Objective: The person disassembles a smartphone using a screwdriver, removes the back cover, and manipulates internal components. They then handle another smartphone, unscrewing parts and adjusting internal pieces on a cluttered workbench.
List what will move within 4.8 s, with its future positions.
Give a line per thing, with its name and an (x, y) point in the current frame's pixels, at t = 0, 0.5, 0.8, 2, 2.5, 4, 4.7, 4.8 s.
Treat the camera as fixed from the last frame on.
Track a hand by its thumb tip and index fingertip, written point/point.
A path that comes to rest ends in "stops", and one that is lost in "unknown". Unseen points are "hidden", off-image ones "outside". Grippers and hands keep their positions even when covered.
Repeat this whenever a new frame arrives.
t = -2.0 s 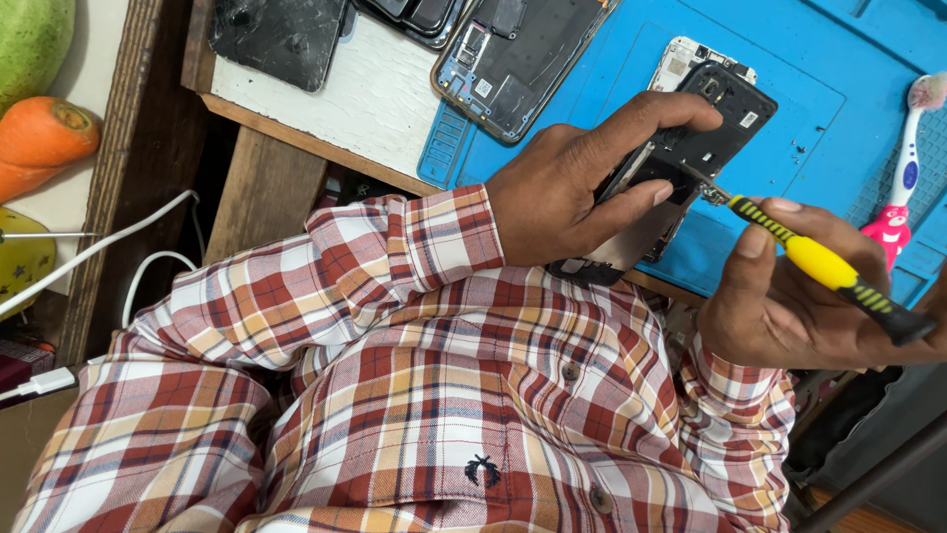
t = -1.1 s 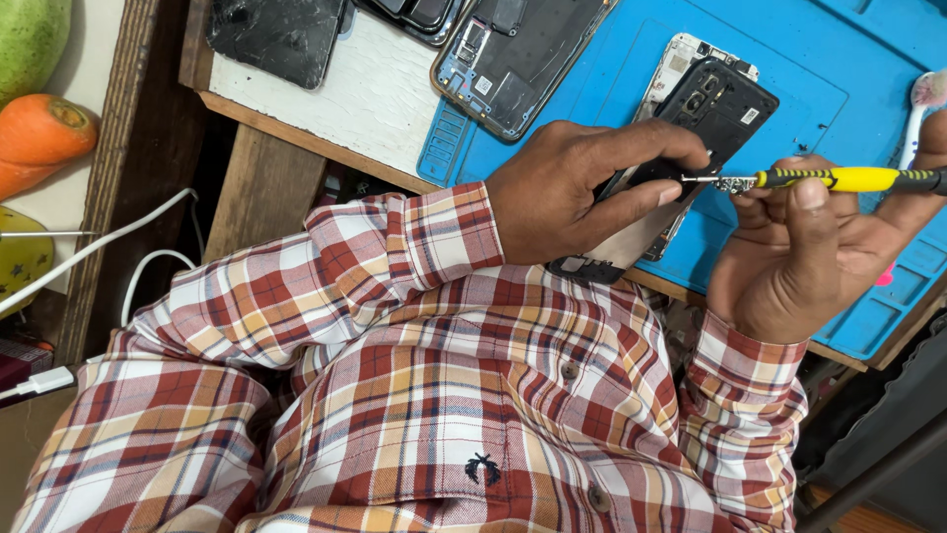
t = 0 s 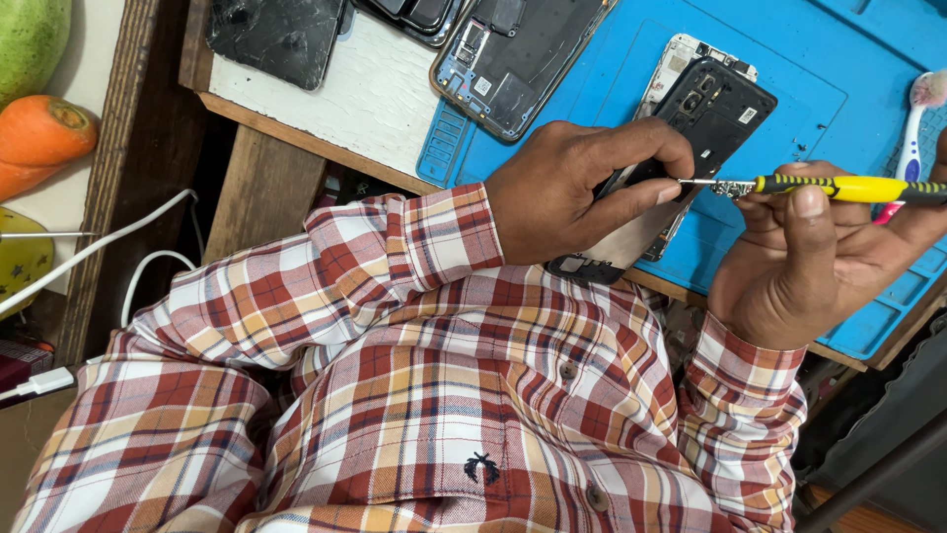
yellow and black screwdriver: (826, 188) (830, 213) (824, 230) (822, 221) (828, 193) (773, 260) (721, 266) (726, 265)
left hand: (675, 198)/(684, 173) (673, 194)/(681, 172) (670, 193)/(679, 171) (636, 190)/(661, 68) (638, 189)/(659, 71) (632, 187)/(656, 69) (641, 176)/(659, 44) (639, 173)/(662, 36)
right hand: (805, 198)/(937, 174) (803, 219)/outside (794, 229)/outside (794, 219)/outside (797, 208)/(946, 203) (738, 226)/(906, 297) (701, 242)/(811, 304) (704, 244)/(810, 305)

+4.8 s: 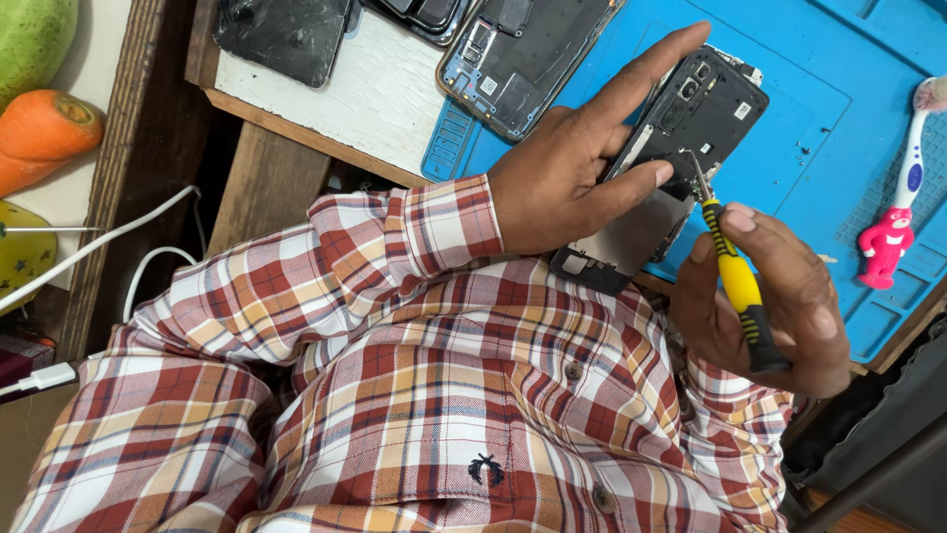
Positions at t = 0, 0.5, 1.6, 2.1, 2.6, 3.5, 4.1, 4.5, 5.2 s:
yellow and black screwdriver: (732, 266) (722, 261) (703, 251) (709, 250) (771, 246) (827, 222) (833, 213) (848, 214) (831, 214)
left hand: (645, 173)/(671, 35) (642, 161)/(676, 30) (645, 158)/(670, 25) (649, 157)/(672, 30) (644, 150)/(679, 30) (682, 163)/(679, 151) (681, 160)/(683, 154) (667, 147)/(703, 95) (682, 190)/(682, 155)
right hand: (710, 245)/(820, 307) (693, 237)/(753, 269) (679, 229)/(719, 259) (688, 229)/(725, 257) (747, 214)/(824, 233) (789, 207)/(868, 217) (793, 204)/(876, 212) (813, 204)/(899, 211) (801, 208)/(888, 217)

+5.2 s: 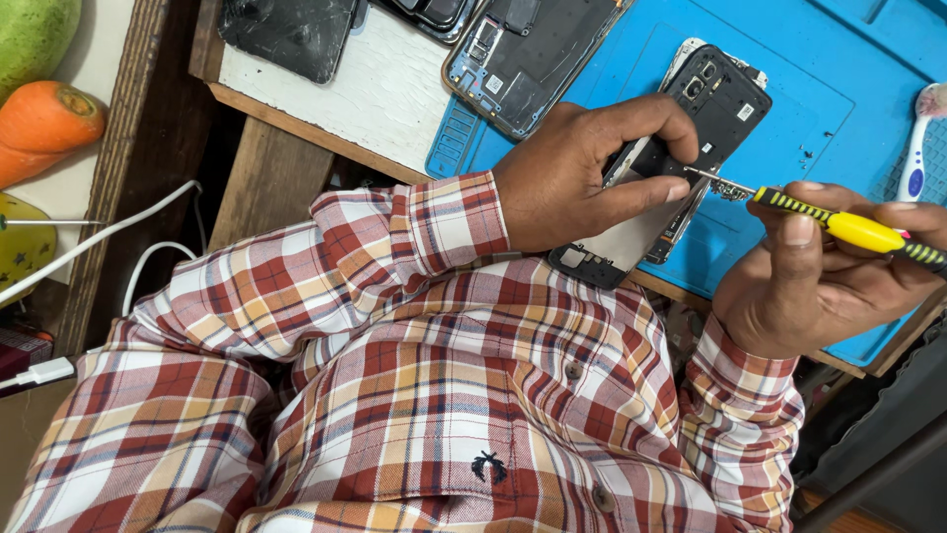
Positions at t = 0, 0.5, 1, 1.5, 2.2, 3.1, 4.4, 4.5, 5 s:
yellow and black screwdriver: (829, 221) (822, 223) (822, 225) (815, 238) (828, 218) (826, 217) (831, 220) (829, 227) (817, 246)
left hand: (684, 195)/(684, 160) (679, 187)/(677, 173) (677, 189)/(673, 178) (675, 192)/(678, 177) (656, 187)/(698, 92) (658, 187)/(700, 96) (682, 190)/(689, 175) (683, 190)/(691, 173) (666, 186)/(705, 102)
right hand: (800, 215)/(884, 225) (794, 221)/(877, 225) (793, 223)/(877, 230) (788, 225)/(884, 233) (796, 206)/(880, 219) (794, 205)/(881, 215) (805, 216)/(886, 220) (802, 218)/(881, 226) (795, 226)/(889, 249)

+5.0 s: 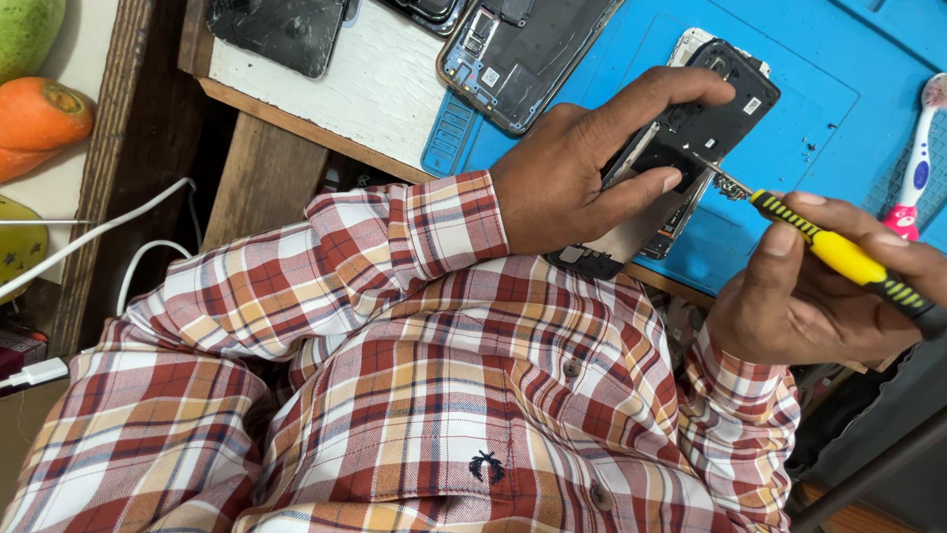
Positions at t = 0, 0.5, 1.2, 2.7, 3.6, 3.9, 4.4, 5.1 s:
yellow and black screwdriver: (818, 240) (797, 250) (733, 261) (868, 200) (862, 227) (860, 246) (819, 258) (783, 266)
left hand: (665, 180)/(704, 94) (661, 183)/(704, 93) (663, 184)/(705, 93) (671, 204)/(724, 119) (650, 167)/(683, 18) (653, 161)/(679, 22) (648, 179)/(675, 43) (647, 180)/(671, 55)
right hand: (795, 220)/(891, 242) (770, 224)/(856, 250) (709, 235)/(768, 262) (861, 205)/(902, 196) (835, 221)/(934, 223) (837, 239)/(941, 251) (790, 234)/(885, 260) (758, 239)/(835, 273)

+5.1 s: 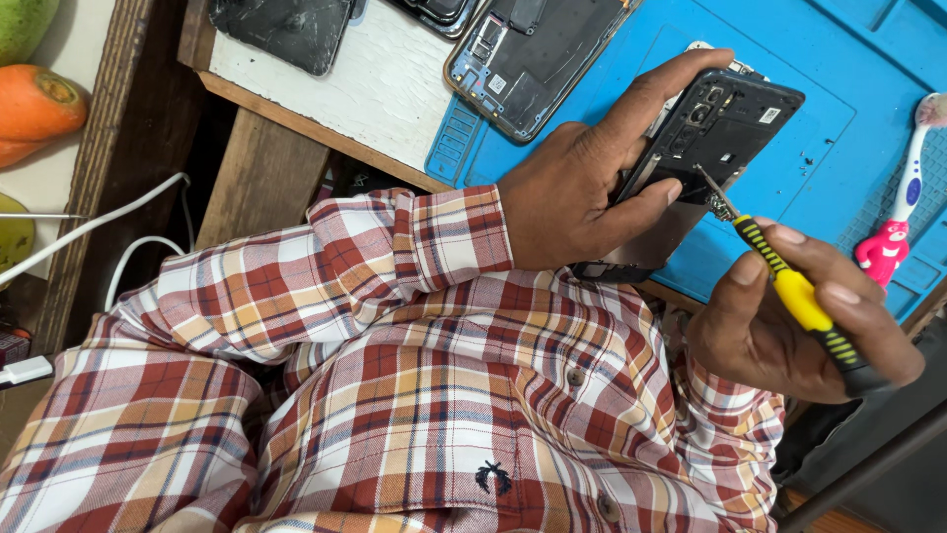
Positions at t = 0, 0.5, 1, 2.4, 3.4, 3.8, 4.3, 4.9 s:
yellow and black screwdriver: (786, 280) (742, 291) (845, 266) (858, 265) (783, 299) (766, 303) (773, 301) (802, 290)
left hand: (652, 191)/(683, 67) (649, 193)/(689, 65) (658, 191)/(716, 117) (680, 199)/(724, 126) (650, 197)/(704, 115) (653, 197)/(704, 115) (654, 199)/(708, 123) (653, 205)/(707, 128)
right hand: (761, 252)/(837, 287) (718, 259)/(773, 298) (809, 254)/(908, 267) (824, 253)/(919, 270) (765, 267)/(840, 302) (746, 269)/(813, 306) (757, 271)/(828, 304) (776, 261)/(857, 299)

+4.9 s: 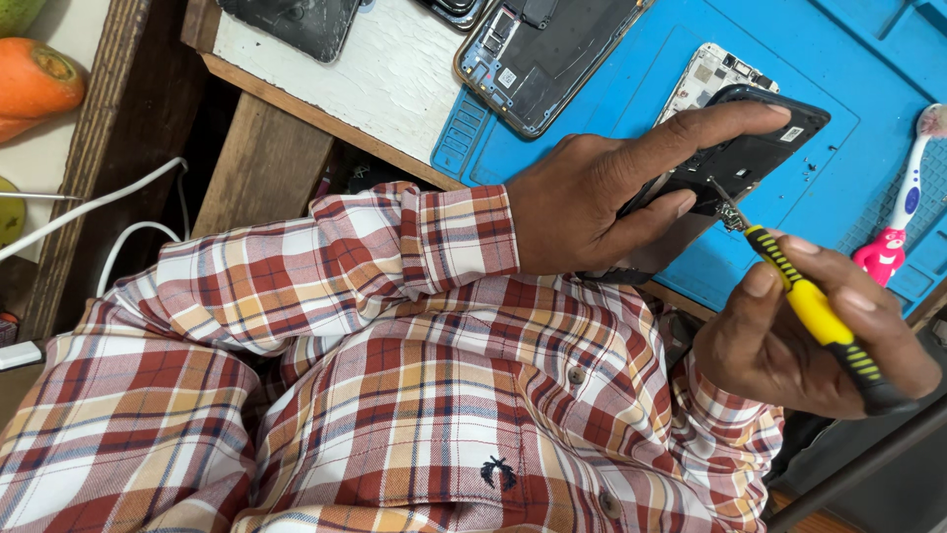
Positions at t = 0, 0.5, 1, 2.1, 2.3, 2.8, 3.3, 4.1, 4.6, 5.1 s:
black smartphone without back cover: (698, 185) (682, 175) (674, 175) (674, 183) (670, 179) (678, 175) (674, 172) (682, 165) (715, 112) (771, 114)
yellow and black screwdriver: (802, 292) (842, 205) (828, 205) (840, 192) (837, 201) (841, 210) (830, 217) (893, 207) (806, 185) (789, 180)
left hand: (657, 204)/(715, 128) (648, 189)/(720, 84) (651, 178)/(705, 60) (648, 176)/(705, 48) (650, 175)/(692, 13) (658, 174)/(689, 97) (654, 172)/(683, 108) (678, 150)/(701, 83) (665, 137)/(679, 6) (686, 168)/(716, 48)
right hand: (777, 263)/(856, 301) (796, 181)/(899, 187) (756, 181)/outside (728, 183)/outside (734, 183)/outside (746, 192)/outside (740, 194)/outside (854, 203)/outside (737, 197)/(777, 143) (719, 211)/(757, 155)

